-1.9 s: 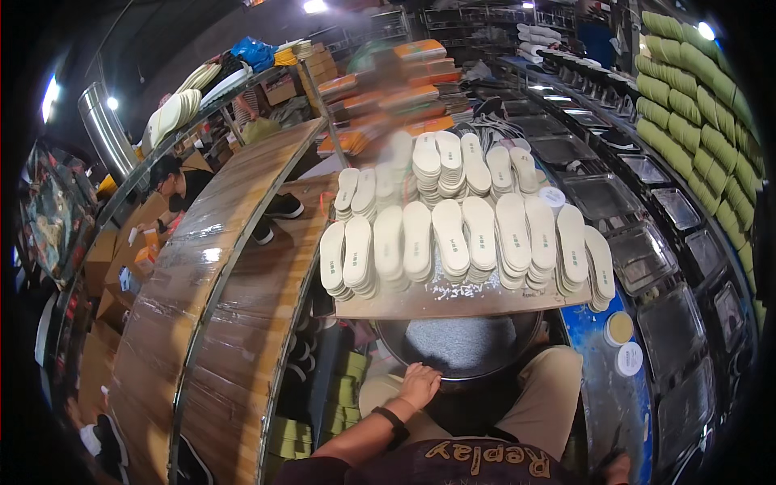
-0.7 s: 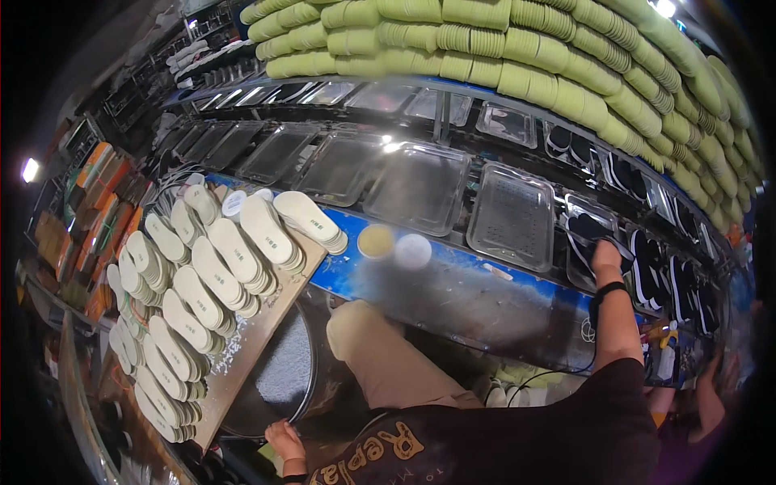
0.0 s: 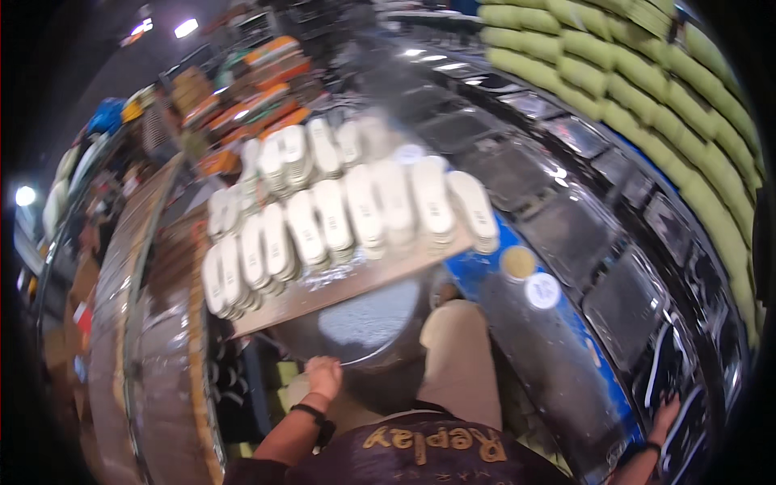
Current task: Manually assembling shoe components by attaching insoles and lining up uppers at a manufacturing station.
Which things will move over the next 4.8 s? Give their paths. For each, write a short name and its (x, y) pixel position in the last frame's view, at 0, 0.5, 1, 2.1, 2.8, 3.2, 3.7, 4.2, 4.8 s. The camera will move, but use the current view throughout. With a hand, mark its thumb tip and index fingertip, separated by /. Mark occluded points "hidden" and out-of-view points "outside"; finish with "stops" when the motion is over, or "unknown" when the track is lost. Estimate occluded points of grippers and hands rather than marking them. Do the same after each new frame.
black scissors: hidden hidden (360, 366) (384, 353) (386, 366) (387, 384) (384, 387) (389, 382) (410, 346)
pair of black slip-on shoes: (666, 370) (620, 299) (345, 323) (292, 350) (303, 383) (265, 365) (284, 360) (283, 358) (317, 332)
left hand: (339, 365)/(338, 364) (346, 363)/(347, 362) (357, 368)/(352, 361) (311, 367)/(309, 356) (308, 398)/(309, 388) (295, 368)/(301, 363) (311, 358)/(319, 355) (313, 354)/(323, 352) (356, 359)/(346, 346)
right hand: (665, 401)/(673, 392) (620, 337)/(629, 325) (382, 364)/(386, 357) (383, 373)/(399, 348) (384, 384)/(408, 368) (388, 398)/(409, 381) (385, 405)/(406, 388) (393, 398)/(415, 382) (407, 366)/(432, 355)

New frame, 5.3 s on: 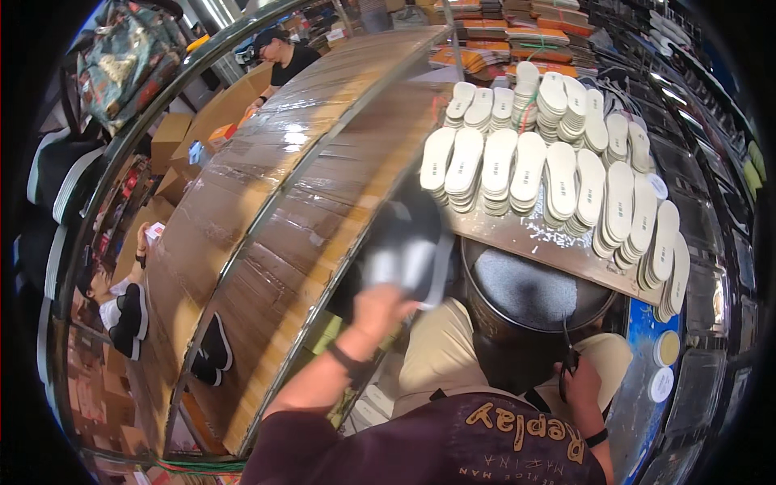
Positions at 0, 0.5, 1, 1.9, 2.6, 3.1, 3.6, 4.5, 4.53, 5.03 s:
black scissors: (570, 354) (558, 349) (647, 408) (656, 473) (528, 358) (590, 345) (550, 326) (566, 326) (567, 325) (615, 434)
pair of black slip-on shoes: (406, 252) (227, 322) hidden hidden (230, 307) stops
pair of black slip-on shoes: hidden hidden hidden (675, 460) (550, 300) (547, 304) (503, 314) (504, 324) (505, 325) (504, 288)
left hand: (414, 309)/(400, 299) (258, 283)/(252, 279) (479, 313)/(490, 304) (482, 323)/(491, 310) (512, 309)/(504, 306) (519, 307)/(518, 304) (490, 315)/(494, 310) (477, 324)/(481, 326) (477, 324)/(482, 326) (494, 301)/(500, 305)
right hand: (558, 367)/(575, 363) (545, 365)/(563, 364) (642, 425)/(647, 420) (651, 475)/(659, 474) (534, 362)/(537, 354) (576, 360)/(592, 351) (537, 343)/(557, 334) (553, 337)/(569, 343) (553, 338)/(570, 344) (605, 449)/(614, 447)

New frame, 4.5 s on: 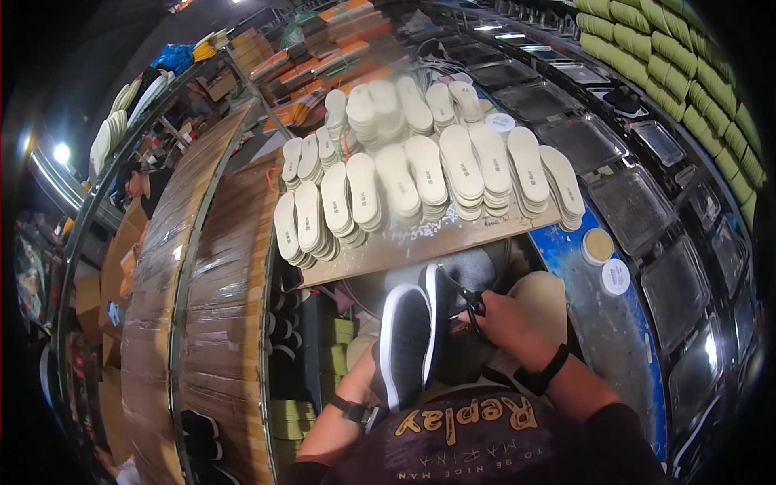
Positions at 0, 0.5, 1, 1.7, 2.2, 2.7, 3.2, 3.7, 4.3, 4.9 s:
black scissors: (469, 299) (604, 345) (603, 333) hidden hidden hidden hidden hidden hidden hidden
pair of black slip-on shoes: (412, 333) (389, 305) (446, 281) (452, 285) (452, 285) (452, 285) (452, 285) (441, 277) stops
white insole: (527, 165) (527, 165) (527, 165) (524, 157) (452, 154) (421, 294) (412, 338) (433, 322) hidden hidden
white insole: (563, 181) (563, 181) (563, 181) (557, 178) (564, 166) (453, 289) (499, 322) (466, 307) (460, 301) (454, 295)
left hand: (392, 344)/(398, 344) (391, 319)/(399, 319) (448, 293)/(441, 292) (538, 199)/(531, 188) (411, 184)/(421, 181) (431, 328)/(414, 314) (419, 337)/(421, 346) (436, 309)/(430, 308) (435, 297)/(434, 296) (443, 293)/(436, 296)
right hand: (462, 318)/(485, 311) (603, 363)/(612, 354) (601, 331)/(608, 328) (562, 219)/(567, 212) (578, 206)/(578, 195) (480, 334)/(486, 309) (496, 328)/(498, 332) (465, 310)/(470, 307) (459, 295)/(462, 296) (455, 327)/(452, 317)

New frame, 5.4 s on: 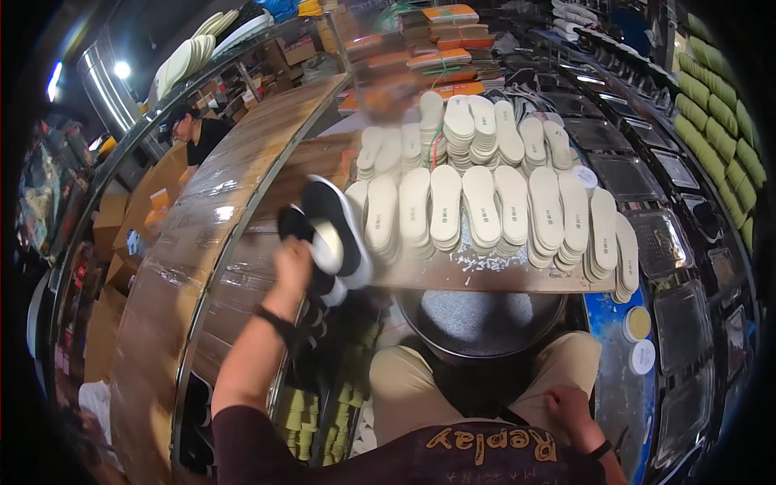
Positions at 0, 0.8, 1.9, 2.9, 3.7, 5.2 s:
black scissors: hidden (607, 463) hidden (625, 424) (613, 421) (609, 447)
pair of black slip-on shoes: hidden hidden (514, 330) (502, 327) (477, 331) (494, 319)
left hand: (318, 244)/(319, 252) (449, 367)/(464, 349) (481, 392)/(480, 366) (487, 371)/(491, 371) (471, 338)/(479, 339) (496, 334)/(485, 333)
right hand: (554, 399)/(554, 395) (658, 441)/(665, 435) (525, 381)/(537, 372) (621, 433)/(625, 433) (604, 436)/(615, 427) (608, 456)/(614, 452)

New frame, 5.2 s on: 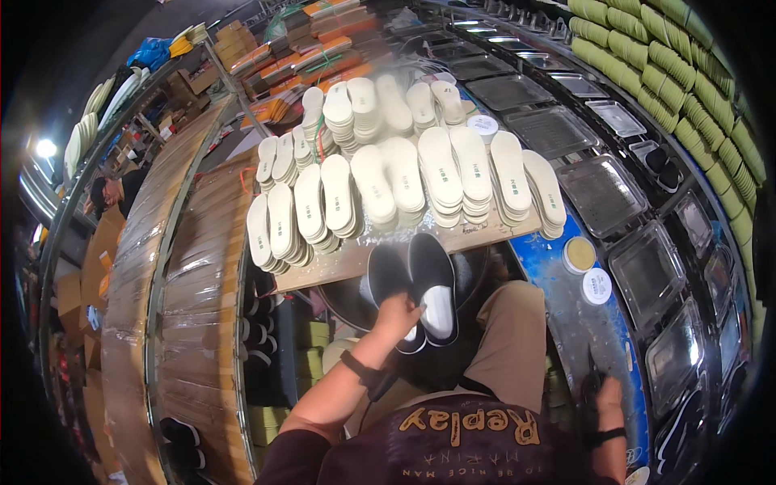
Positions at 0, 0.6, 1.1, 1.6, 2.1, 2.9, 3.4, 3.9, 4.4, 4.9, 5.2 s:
white insole: (440, 166) (443, 158) (435, 158) (408, 154) (381, 312) (393, 294) (394, 296) (391, 297) (367, 335) (405, 336) (416, 334)
white insole: (472, 162) (476, 156) (469, 153) (469, 151) (424, 289) (428, 303) (439, 299) (424, 286) (472, 317) (446, 327) (442, 329)
left hand: (420, 305)/(410, 307) (456, 204)/(449, 199) (456, 204)/(451, 202) (414, 170)/(413, 164) (409, 354)/(399, 331) (423, 311)/(395, 295) (422, 308)/(397, 292) (418, 310)/(399, 293) (385, 339)/(387, 329) (415, 328)/(412, 332) (412, 310)/(409, 309)
right hand: (595, 388)/(601, 382) (485, 212)/(488, 204) (479, 200)/(481, 199) (497, 172)/(497, 171) (490, 327)/(480, 317) (459, 319)/(455, 294) (462, 309)/(464, 291) (453, 308)/(467, 291) (483, 321)/(487, 316) (445, 324)/(452, 328) (438, 308)/(442, 307)

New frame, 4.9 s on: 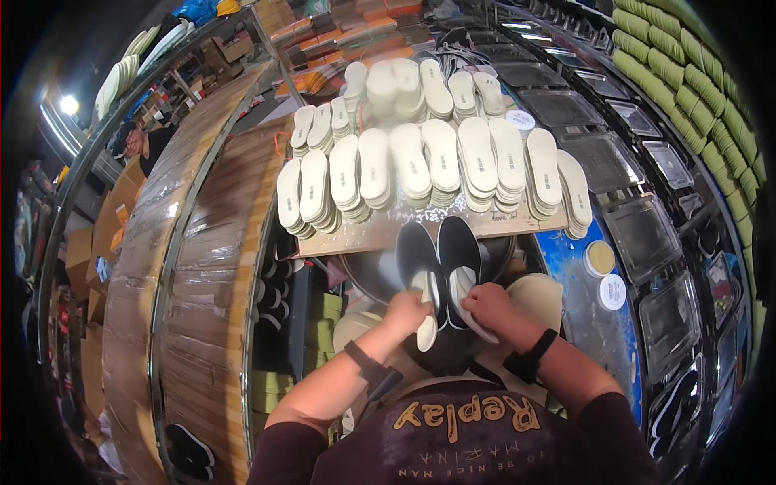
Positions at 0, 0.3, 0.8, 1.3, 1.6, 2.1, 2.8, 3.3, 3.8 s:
pair of black slip-on shoes: (439, 269) (439, 266) (438, 263) (438, 265) (437, 263) (291, 266) (227, 168) stops
pair of black slip-on shoes: hidden hidden hidden hidden hidden hidden hidden (681, 372) (640, 307)
white insole: (469, 303) (463, 307) (461, 293) (459, 279) (463, 282) (297, 278) hidden hidden hidden
left hand: (433, 306)/(429, 310) (432, 289)/(428, 288) (431, 280)/(431, 281) (448, 288)/(435, 296) (449, 277)/(438, 281) (286, 276)/(283, 276) (399, 326)/(407, 305) (395, 332)/(402, 304) (405, 329)/(408, 307)
right hand: (463, 305)/(470, 310) (458, 290)/(461, 289) (457, 279)/(457, 282) (455, 294)/(456, 275) (458, 324)/(459, 313) (518, 346)/(519, 342) (575, 329)/(576, 328) (656, 385)/(671, 376) (624, 347)/(641, 348)

